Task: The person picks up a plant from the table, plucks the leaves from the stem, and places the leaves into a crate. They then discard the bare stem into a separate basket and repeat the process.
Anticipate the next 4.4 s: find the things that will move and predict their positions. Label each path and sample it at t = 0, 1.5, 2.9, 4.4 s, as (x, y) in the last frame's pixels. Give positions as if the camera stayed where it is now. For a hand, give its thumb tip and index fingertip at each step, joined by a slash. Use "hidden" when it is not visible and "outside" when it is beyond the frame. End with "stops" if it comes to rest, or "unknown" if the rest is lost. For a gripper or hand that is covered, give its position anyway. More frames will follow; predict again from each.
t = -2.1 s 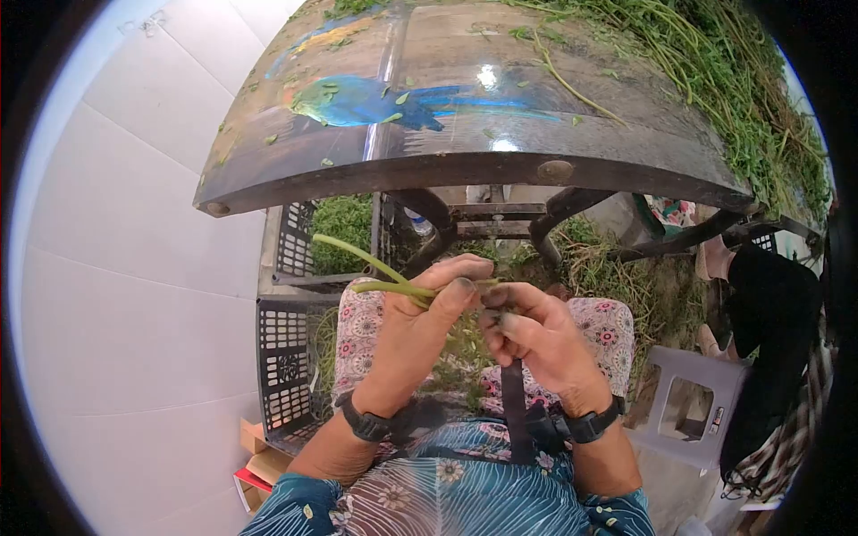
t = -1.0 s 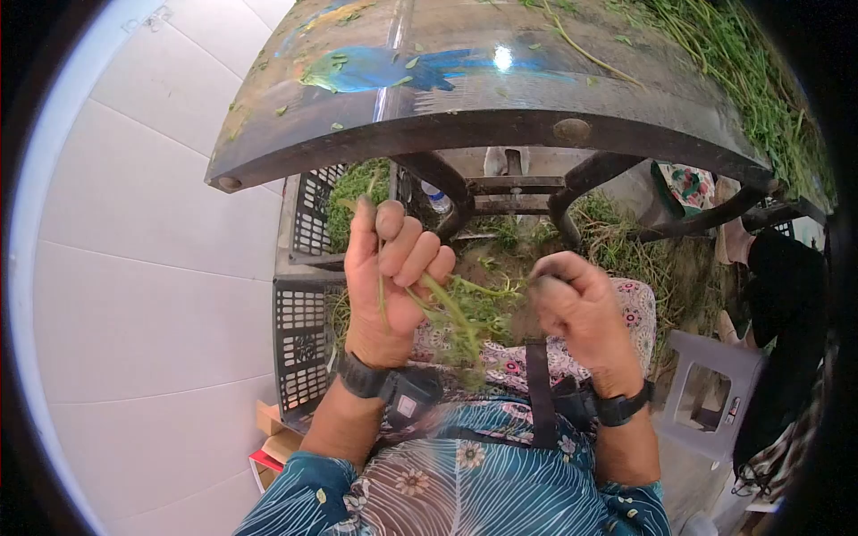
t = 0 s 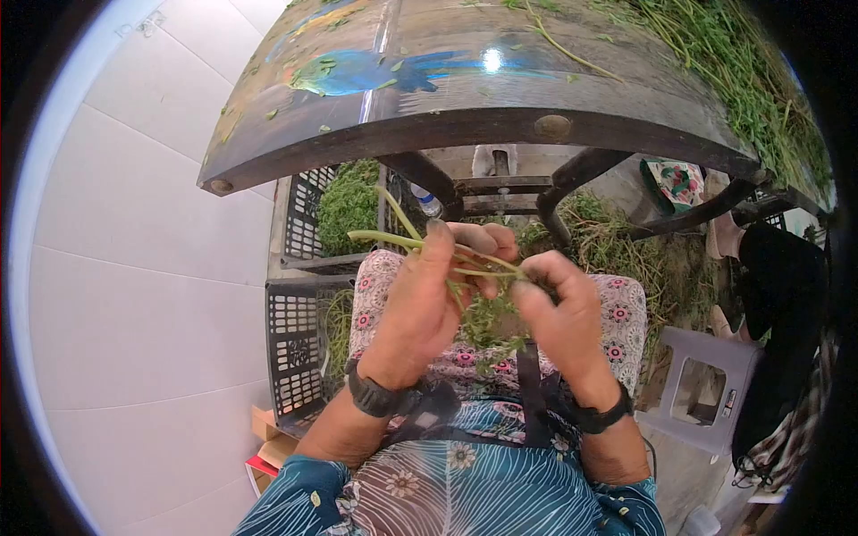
leafy green plant stems: (459, 261) (448, 258) (428, 258) (416, 245)
left hand: (432, 218)/(487, 240) (395, 212)/(434, 213) (386, 215)/(420, 202) (355, 206)/(386, 190)
right hand: (521, 286)/(522, 275) (509, 294)/(495, 294) (476, 306)/(477, 284) (547, 295)/(541, 289)

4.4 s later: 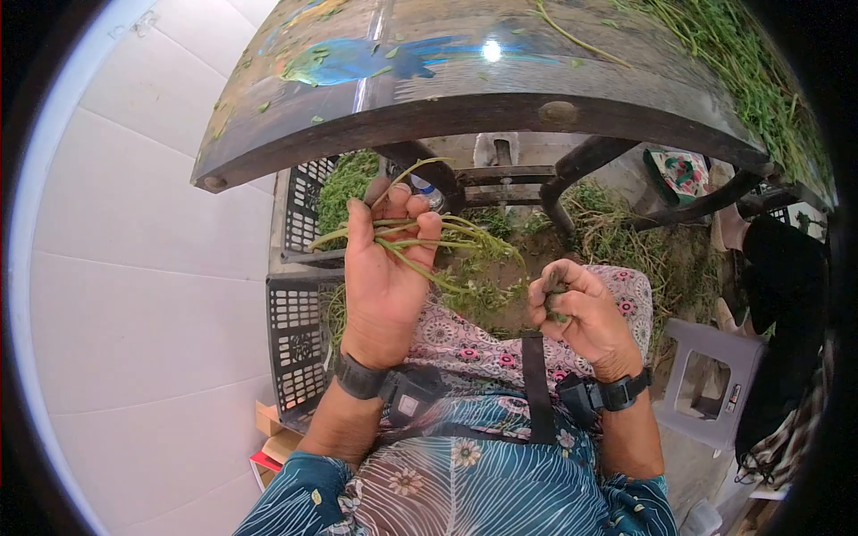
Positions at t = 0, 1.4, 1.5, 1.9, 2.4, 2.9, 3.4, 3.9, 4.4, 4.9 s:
leafy green plant stems: (416, 239) (469, 258) (469, 254) (448, 241) (450, 269) (461, 290) (462, 248) (454, 251) (450, 249) (476, 252)
left hand: (351, 200)/(383, 183) (466, 226)/(481, 232) (458, 226)/(472, 238) (437, 211)/(452, 215) (395, 203)/(408, 241) (433, 215)/(442, 272) (490, 251)/(487, 275) (483, 260)/(489, 286) (479, 255)/(477, 285) (498, 258)/(497, 290)
right hand: (553, 290)/(546, 283) (492, 305)/(498, 294) (506, 295)/(505, 281) (545, 279)/(535, 271) (530, 297)/(522, 272) (514, 310)/(506, 295) (518, 292)/(515, 279) (525, 314)/(514, 295) (541, 303)/(539, 292) (547, 264)/(538, 260)

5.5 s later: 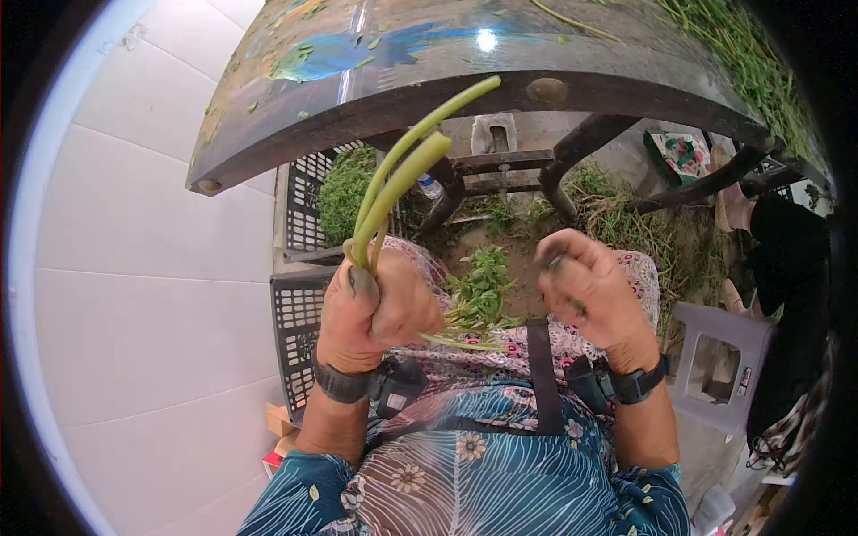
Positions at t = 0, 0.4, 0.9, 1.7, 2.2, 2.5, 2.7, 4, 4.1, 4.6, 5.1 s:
leafy green plant stems: (382, 261) (383, 261) (383, 252) (401, 262) (400, 257) (401, 257) (403, 261) (407, 261) (406, 261) (362, 236) (358, 254)
handful of green leaves: (552, 263) (541, 265) (598, 228) (565, 272) (539, 302) (545, 304) (546, 308) hidden hidden (608, 288) (504, 319)
left hand: (339, 257)/(368, 330) (328, 221)/(360, 293) (339, 212)/(374, 277) (341, 214)/(384, 283) (341, 194)/(369, 256) (346, 200)/(381, 260) (344, 202)/(378, 261) (345, 206)/(388, 266) (348, 208)/(391, 267) (271, 204)/(319, 246) (287, 216)/(333, 242)
right hand: (553, 271)/(544, 270) (537, 278)/(530, 266) (588, 248)/(588, 228) (526, 276)/(516, 270) (515, 326)/(499, 283) (522, 318)/(515, 296) (522, 319)/(516, 297) (517, 306)/(512, 283) (534, 302)/(529, 283) (615, 243)/(604, 264) (478, 327)/(476, 307)

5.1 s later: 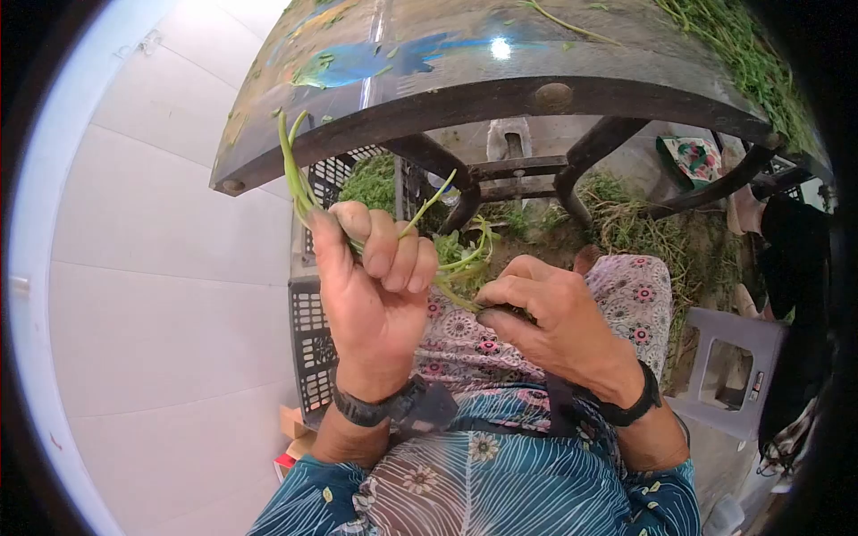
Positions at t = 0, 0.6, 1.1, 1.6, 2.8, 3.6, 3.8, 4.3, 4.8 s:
leafy green plant stems: (378, 248) (382, 242) (443, 264) (458, 288) (425, 245) (422, 240) (420, 241) (417, 235) (411, 233)
handful of green leaves: (516, 314) (560, 296) (591, 286) (602, 245) hidden hidden hidden (526, 321) (532, 317)
left hand: (312, 211)/(355, 235) (327, 210)/(366, 218) (431, 248)/(446, 251) (493, 294)/(479, 286) (410, 224)/(401, 242) (398, 220)/(393, 235) (396, 219)/(390, 235) (388, 217)/(385, 228) (373, 213)/(372, 225)
right hand: (492, 321)/(489, 302) (554, 272)/(537, 270) (564, 298)/(559, 286) (582, 252)/(576, 242) (546, 263)/(538, 261) (494, 303)/(477, 295) (508, 291)/(495, 294) (504, 297)/(482, 298) (514, 290)/(500, 295)

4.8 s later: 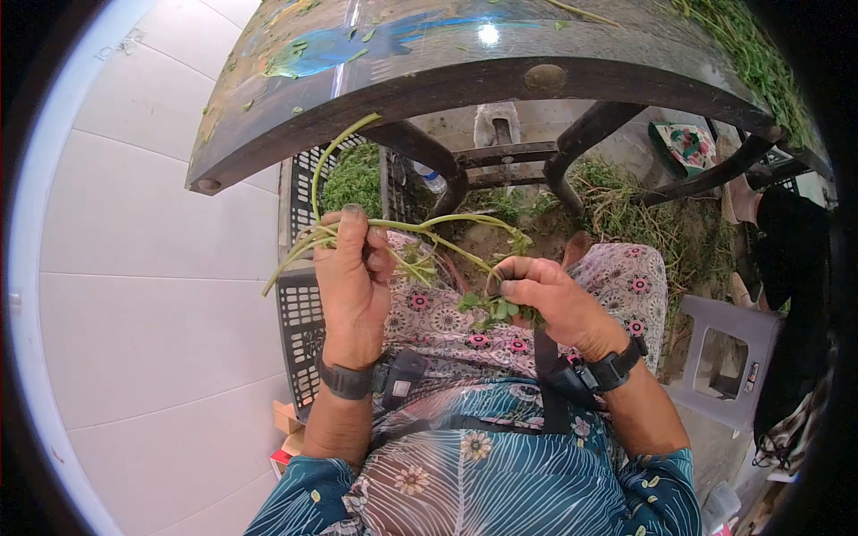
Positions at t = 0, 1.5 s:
left hand: (351, 209)/(351, 220) (327, 216)/(350, 206)
right hand: (504, 285)/(489, 290) (525, 268)/(518, 261)

